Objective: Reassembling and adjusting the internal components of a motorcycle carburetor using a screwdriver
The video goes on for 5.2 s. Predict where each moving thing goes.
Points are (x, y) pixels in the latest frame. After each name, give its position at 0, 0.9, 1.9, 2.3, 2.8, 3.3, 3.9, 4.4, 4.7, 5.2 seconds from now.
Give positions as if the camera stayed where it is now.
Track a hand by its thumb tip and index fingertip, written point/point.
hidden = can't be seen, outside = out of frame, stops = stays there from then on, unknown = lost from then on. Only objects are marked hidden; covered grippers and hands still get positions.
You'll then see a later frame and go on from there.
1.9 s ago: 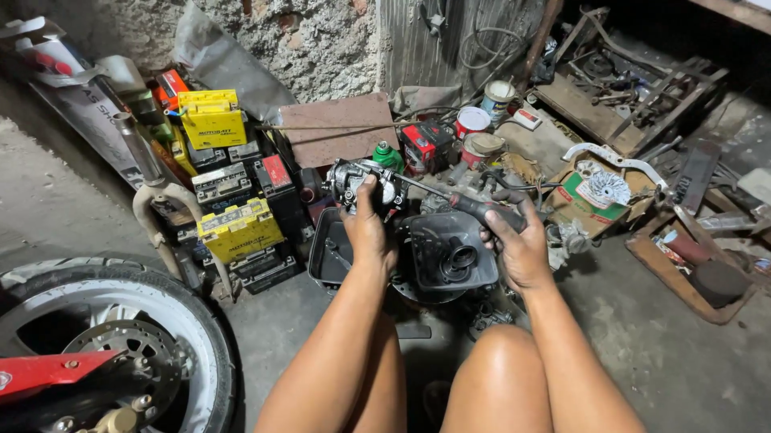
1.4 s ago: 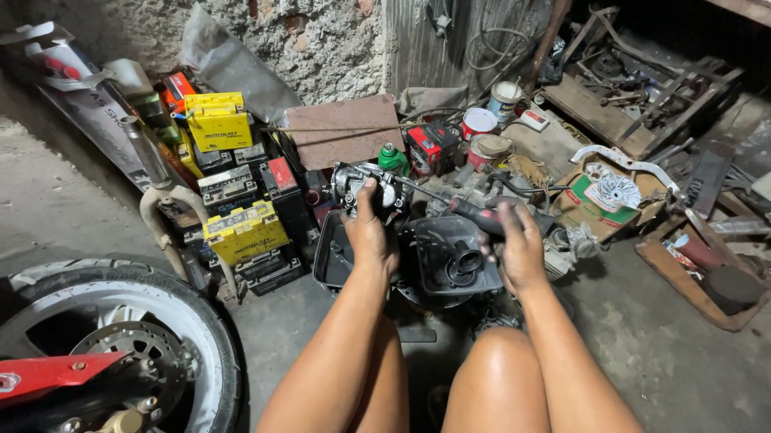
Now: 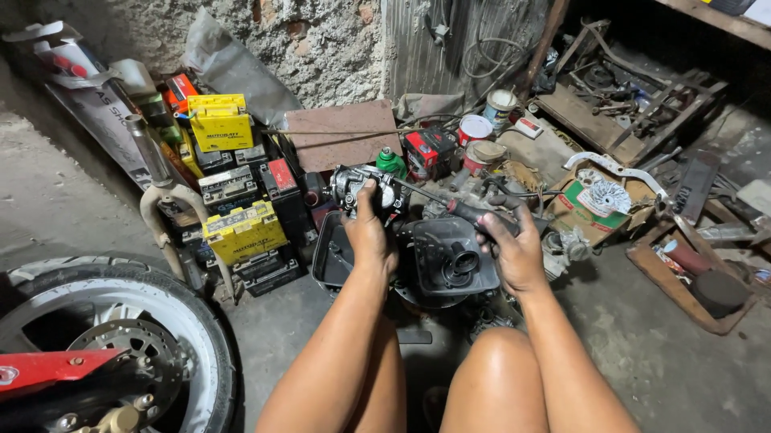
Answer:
left hand: (370, 191)/(351, 210) (374, 184)/(356, 203) (371, 179)/(353, 201) (369, 175)/(352, 199) (375, 183)/(360, 201) (373, 178)/(353, 200) (375, 183)/(359, 201) stops
right hand: (488, 217)/(495, 202) (490, 217)/(491, 205) (488, 212)/(480, 212) (480, 215)/(480, 206) (489, 213)/(483, 211) (483, 214)/(479, 207) (480, 219)/(479, 213) (474, 219)/(477, 211) (471, 222)/(475, 216) (477, 217)/(487, 204)

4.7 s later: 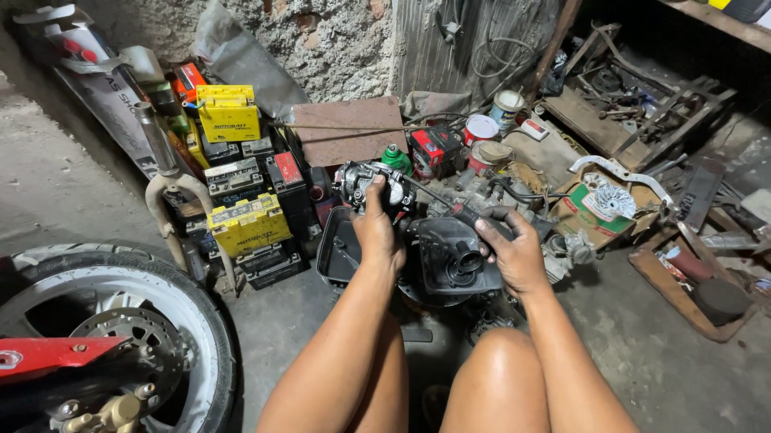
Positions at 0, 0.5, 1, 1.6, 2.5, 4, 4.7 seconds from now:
metal carburetor body: (373, 186) (374, 185) (374, 183) (374, 184) (376, 184) (368, 183) (390, 188)
black and red screwdriver: (460, 209) (462, 205) (465, 206) (465, 205) (471, 207) (455, 210) (476, 197)
silver carburetor float bowl: (393, 192) (393, 190) (397, 189) (395, 190) (400, 190) (388, 190) (410, 196)
left hand: (384, 174)/(368, 192) (382, 173)/(367, 194) (384, 176)/(367, 197) (386, 172)/(363, 192) (389, 174)/(365, 188) (376, 172)/(360, 189) (404, 174)/(387, 188)
right hand: (478, 221)/(483, 216) (484, 216)/(495, 204) (495, 211)/(493, 202) (503, 208)/(504, 199) (501, 220)/(510, 206) (476, 229)/(482, 208) (451, 209)/(459, 210)

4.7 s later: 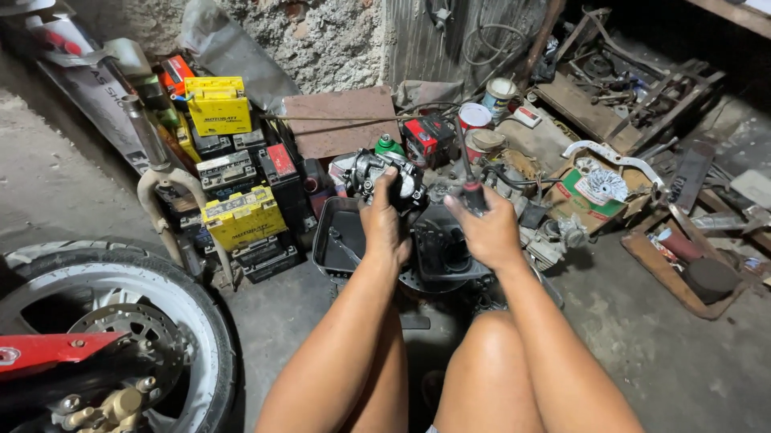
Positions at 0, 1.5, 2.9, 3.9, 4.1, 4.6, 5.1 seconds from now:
black and red screwdriver: (471, 185) (444, 159) (447, 206) (444, 182) (451, 181) (466, 193) (440, 228)
silver carburetor float bowl: (405, 185) (416, 190) (413, 187) (414, 188) (422, 186) (447, 202) hidden
left hand: (398, 163)/(382, 179) (411, 179)/(387, 188) (407, 163)/(387, 182) (404, 166)/(409, 183) (388, 165)/(399, 176) (373, 159)/(394, 174) (361, 164)/(392, 176)
right hand: (446, 198)/(454, 199) (427, 177)/(433, 179) (447, 222)/(446, 224) (417, 208)/(445, 181) (421, 204)/(449, 180) (448, 216)/(465, 206) (442, 251)/(454, 234)

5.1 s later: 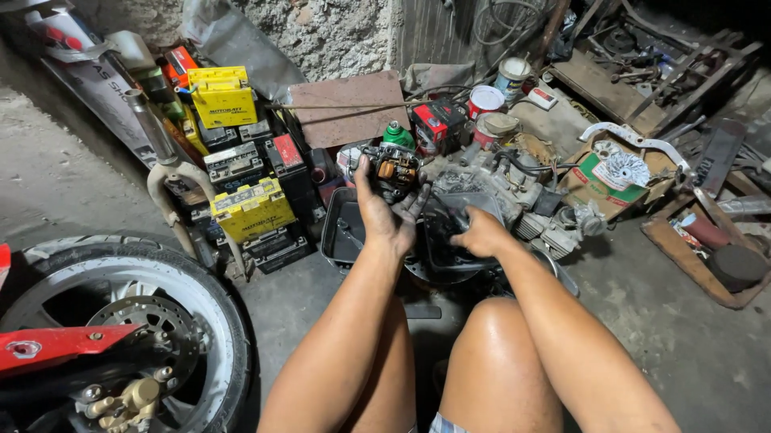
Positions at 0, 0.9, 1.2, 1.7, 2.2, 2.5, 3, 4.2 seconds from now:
metal carburetor body: (383, 167) (373, 163) (376, 161) (372, 159) (370, 157) (370, 152) (377, 159) (376, 166)
black and red screwdriver: (449, 216) (459, 187) (466, 192) (458, 197) (455, 195) (460, 202) (470, 204) (470, 200)
left hand: (365, 153)/(398, 164) (359, 144)/(381, 152) (362, 144)/(378, 149) (352, 145)/(372, 146) (355, 146)/(367, 149) (367, 148)/(371, 155) (386, 150)/(370, 161) (373, 155)/(384, 164)
right hand: (451, 240)/(464, 222) (470, 197)/(466, 183) (475, 201)/(475, 181) (465, 204)/(464, 184) (458, 207)/(461, 186) (476, 212)/(467, 208) (486, 207)/(480, 212) (474, 209)/(477, 194)

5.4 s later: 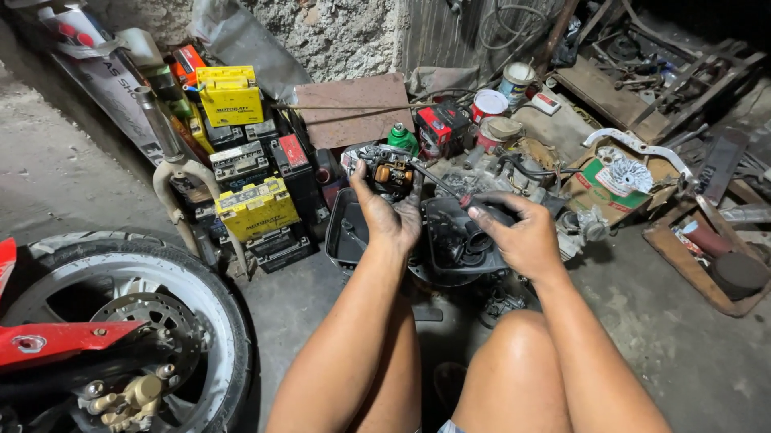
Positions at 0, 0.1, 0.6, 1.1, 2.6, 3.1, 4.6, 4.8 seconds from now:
black and red screwdriver: (467, 201) (466, 201) (466, 198) (482, 187) stops
left hand: (360, 153)/(384, 161) (360, 152)/(383, 160) (369, 150)/(380, 163) (378, 151)/(376, 168) (375, 149)/(386, 163) (375, 150)/(384, 167) (379, 151)/(386, 165) (382, 150)/(382, 169)
right hand: (469, 210)/(474, 196) (468, 209)/(473, 197) (484, 218)/(481, 198) (524, 180)/(525, 179) (511, 200)/(541, 181) (549, 186)/(545, 184) (515, 195)/(531, 179) (525, 184)/(528, 181)

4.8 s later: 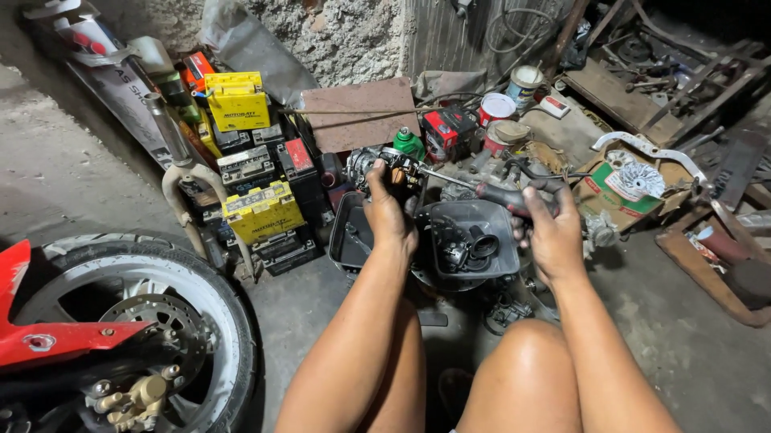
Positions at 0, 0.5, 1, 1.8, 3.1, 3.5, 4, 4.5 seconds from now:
right hand: (529, 189)/(532, 186) (529, 176)/(529, 181) (518, 184)/(533, 177) (516, 188)/(532, 176) (522, 191)/(534, 181) (516, 199)/(539, 180) (532, 195)/(538, 188) (523, 194)/(538, 183)

